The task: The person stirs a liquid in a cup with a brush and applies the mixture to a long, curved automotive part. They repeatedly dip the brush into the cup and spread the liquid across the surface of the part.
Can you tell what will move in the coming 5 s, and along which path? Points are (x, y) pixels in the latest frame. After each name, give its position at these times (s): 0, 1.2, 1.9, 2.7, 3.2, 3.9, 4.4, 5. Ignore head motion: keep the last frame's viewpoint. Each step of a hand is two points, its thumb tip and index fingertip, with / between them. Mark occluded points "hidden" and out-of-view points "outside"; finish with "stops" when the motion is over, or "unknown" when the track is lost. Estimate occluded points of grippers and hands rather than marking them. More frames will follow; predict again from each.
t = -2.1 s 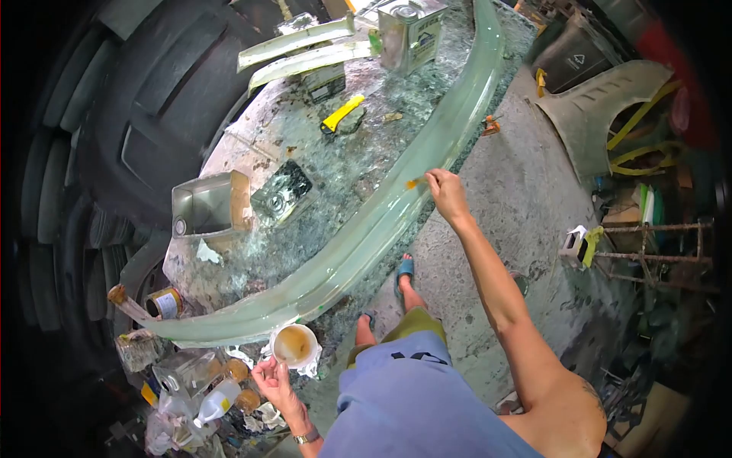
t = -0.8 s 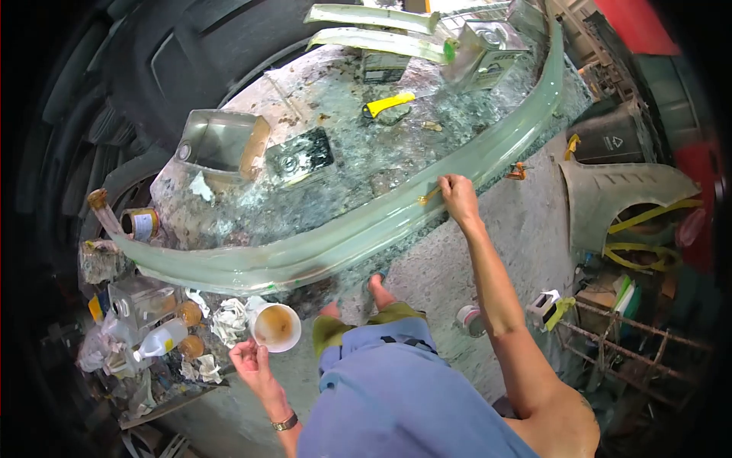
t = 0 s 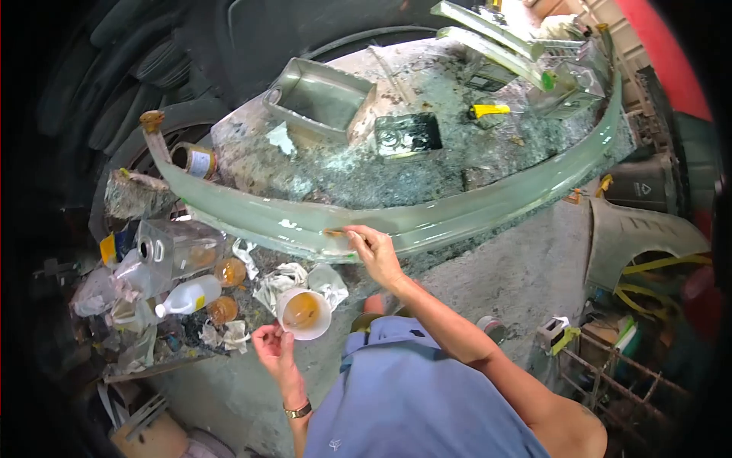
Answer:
white plastic cup: (304, 314) (357, 294) (374, 292) (413, 297) (398, 312) (341, 334) (328, 325) (323, 321)
small paintbrush: (342, 234) (521, 199) (523, 199) (511, 215) (510, 218) (291, 218) (388, 236) (366, 239)
left hand: (287, 334)/(273, 329) (340, 313)/(320, 307) (359, 312)/(337, 304) (399, 316)/(380, 312) (386, 335)/(362, 334) (337, 354)/(317, 355) (324, 345)/(305, 344) (321, 342)/(303, 341)
right hand: (349, 235)/(345, 229) (521, 207)/(523, 200) (524, 214)/(523, 207) (515, 220)/(513, 216) (515, 218)/(512, 212) (326, 232)/(303, 225) (408, 248)/(390, 240) (389, 242)/(367, 239)

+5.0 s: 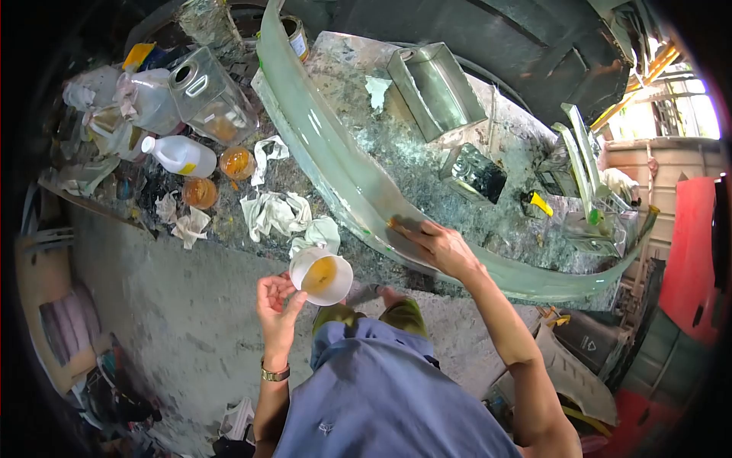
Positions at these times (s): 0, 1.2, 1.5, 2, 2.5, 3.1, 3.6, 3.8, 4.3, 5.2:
white plastic cup: (320, 276) (444, 329) (470, 317) (512, 298) (503, 293) (442, 308) (430, 306) (421, 309) (399, 326) (464, 333)
small paintbrush: (404, 229) (496, 281) (519, 289) (534, 304) (534, 291) (497, 272) (533, 289) (529, 284) (440, 256) (505, 289)
left hand: (305, 294)/(284, 281) (435, 348)/(416, 343) (462, 333)/(445, 326) (505, 311)/(496, 294) (498, 305)/(486, 292) (436, 325)/(418, 320) (421, 322)/(406, 316) (412, 329)/(396, 324) (395, 347)/(375, 346) (462, 352)/(441, 351)
right hand: (421, 246)/(405, 230) (506, 281)/(498, 278) (529, 289)/(523, 287) (538, 317)/(538, 310) (548, 289)/(541, 290) (498, 274)/(497, 275) (542, 280)/(538, 284) (528, 283)/(527, 283) (444, 258)/(442, 254) (502, 290)/(504, 283)

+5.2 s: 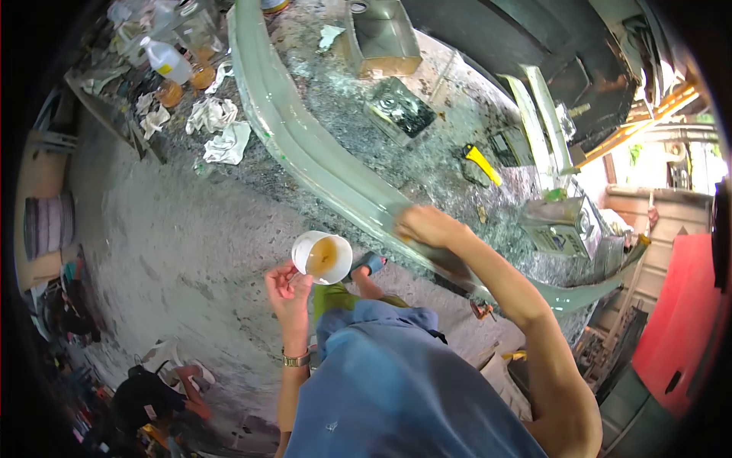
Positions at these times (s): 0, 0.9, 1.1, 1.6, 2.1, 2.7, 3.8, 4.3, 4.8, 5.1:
white plastic cup: (321, 256) (265, 225) (253, 214) (290, 224) (383, 282) (379, 289) (333, 256) (418, 249) (472, 274) (468, 267)
small paintbrush: (405, 235) (313, 166) (283, 135) (408, 230) (483, 278) (431, 240) (380, 209) (450, 265) (504, 297) (526, 289)
left hand: (310, 278)/(287, 267) (251, 245)/(236, 240) (241, 235)/(226, 230) (276, 244)/(257, 236) (368, 301)/(349, 294) (364, 308)/(348, 303) (321, 275)/(301, 266) (404, 260)/(389, 236) (462, 279)/(454, 255) (457, 270)/(452, 253)
right hand: (399, 233)/(405, 228) (305, 162)/(314, 162) (290, 144)/(292, 140) (412, 236)/(409, 232) (488, 276)/(485, 276) (440, 258)/(437, 251) (391, 225)/(387, 218) (461, 289)/(462, 277) (515, 310)/(510, 304) (530, 296)/(527, 290)

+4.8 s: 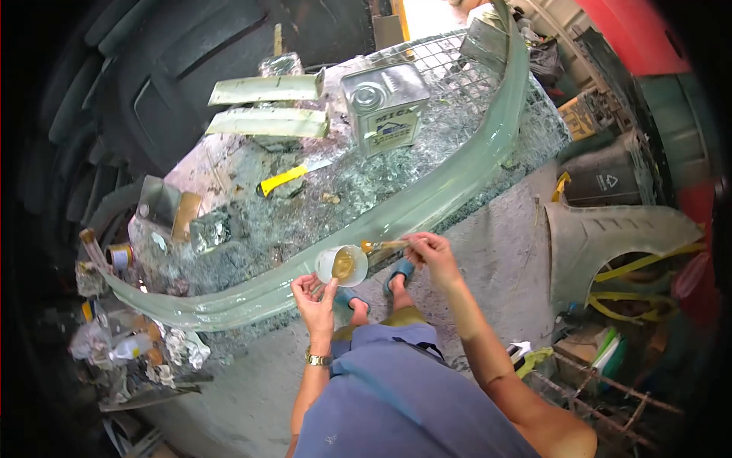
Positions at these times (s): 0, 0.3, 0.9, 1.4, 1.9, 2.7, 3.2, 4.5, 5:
white plastic cup: (342, 266) (329, 269) (293, 294) (262, 315) (262, 314) (254, 320) (244, 326) (249, 323) (256, 323)
small paintbrush: (387, 245) (424, 194) (342, 245) (328, 254) (342, 244) (376, 236) (300, 270) (294, 277) (318, 278)
left hand: (335, 282)/(311, 275) (317, 286)/(299, 282) (279, 313)/(267, 311) (252, 333)/(239, 331) (247, 331)/(239, 329) (241, 337)/(234, 335) (235, 344)/(226, 342) (239, 341)/(230, 339) (243, 340)/(238, 338)
right hand: (413, 239)/(404, 239) (435, 193)/(429, 192) (356, 252)/(352, 245) (327, 271)/(326, 254) (353, 253)/(350, 242) (377, 250)/(375, 241) (311, 281)/(305, 272) (317, 294)/(302, 282) (327, 280)/(326, 278)

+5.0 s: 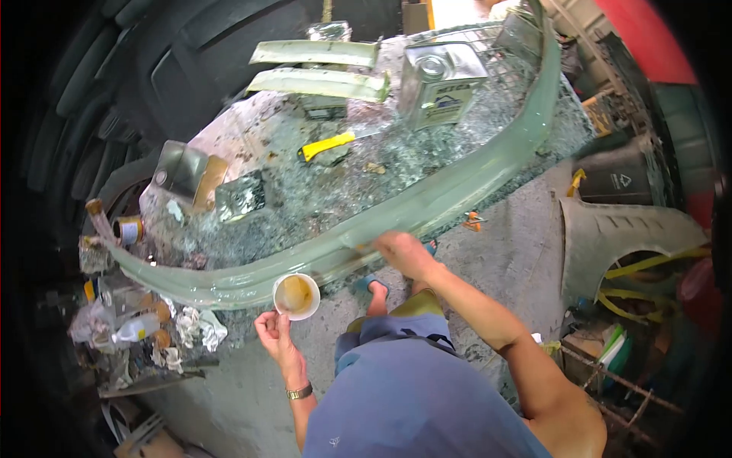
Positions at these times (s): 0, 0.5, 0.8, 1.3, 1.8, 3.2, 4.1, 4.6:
white plastic cup: (296, 295) (330, 269) (355, 259) (343, 271) (308, 292) (380, 311) (390, 324) (405, 297)
small paintbrush: (368, 247) (395, 241) (379, 256) (425, 221) (393, 236) (434, 209) (357, 252) (467, 187)
left hand: (281, 316)/(273, 314) (317, 288)/(302, 284) (349, 277)/(323, 268) (335, 290)/(313, 285) (299, 311)/(282, 309) (387, 337)/(375, 343) (400, 344)/(387, 352) (417, 318)/(404, 329)
right hand: (378, 249)/(376, 247) (405, 251)/(402, 243) (393, 265)/(391, 256) (440, 219)/(431, 219) (401, 241)/(398, 236) (435, 206)/(432, 205) (354, 253)/(355, 246) (486, 183)/(476, 185)

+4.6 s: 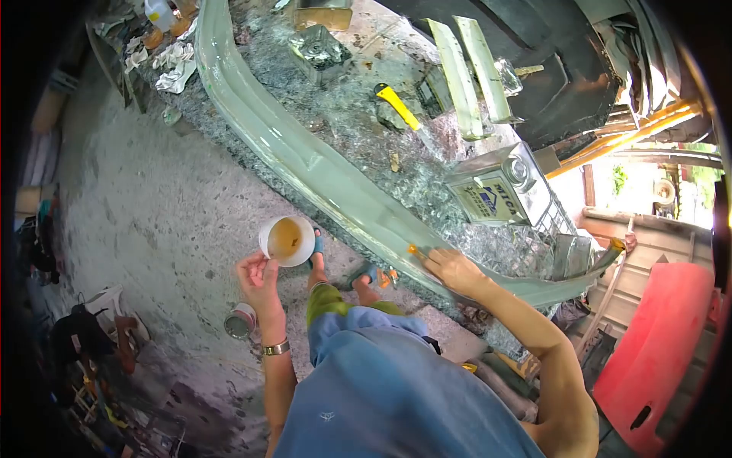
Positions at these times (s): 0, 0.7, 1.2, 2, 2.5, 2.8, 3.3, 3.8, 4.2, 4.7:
white plastic cup: (287, 240) (336, 266) (318, 252) (306, 240) (345, 233) (416, 246) (402, 230) (350, 213) (350, 216) (323, 228)
small paintbrush: (421, 254) (412, 236) (396, 219) (395, 233) (438, 251) (428, 257) (479, 280) (435, 245) (463, 269) (386, 217)
left hand: (272, 263)/(255, 256) (321, 286)/(305, 279) (302, 273)/(285, 263) (290, 261)/(272, 248) (331, 248)/(312, 230) (404, 258)/(387, 235) (386, 234)/(375, 215) (326, 217)/(316, 206) (327, 222)/(314, 208) (302, 240)/(287, 229)
right hand: (434, 271)/(427, 262) (426, 254)/(419, 244) (404, 239)/(402, 229) (399, 245)/(397, 236) (449, 263)/(447, 255) (429, 265)/(430, 256) (482, 289)/(479, 283) (433, 258)/(436, 249) (465, 282)/(466, 275) (391, 244)/(391, 233)

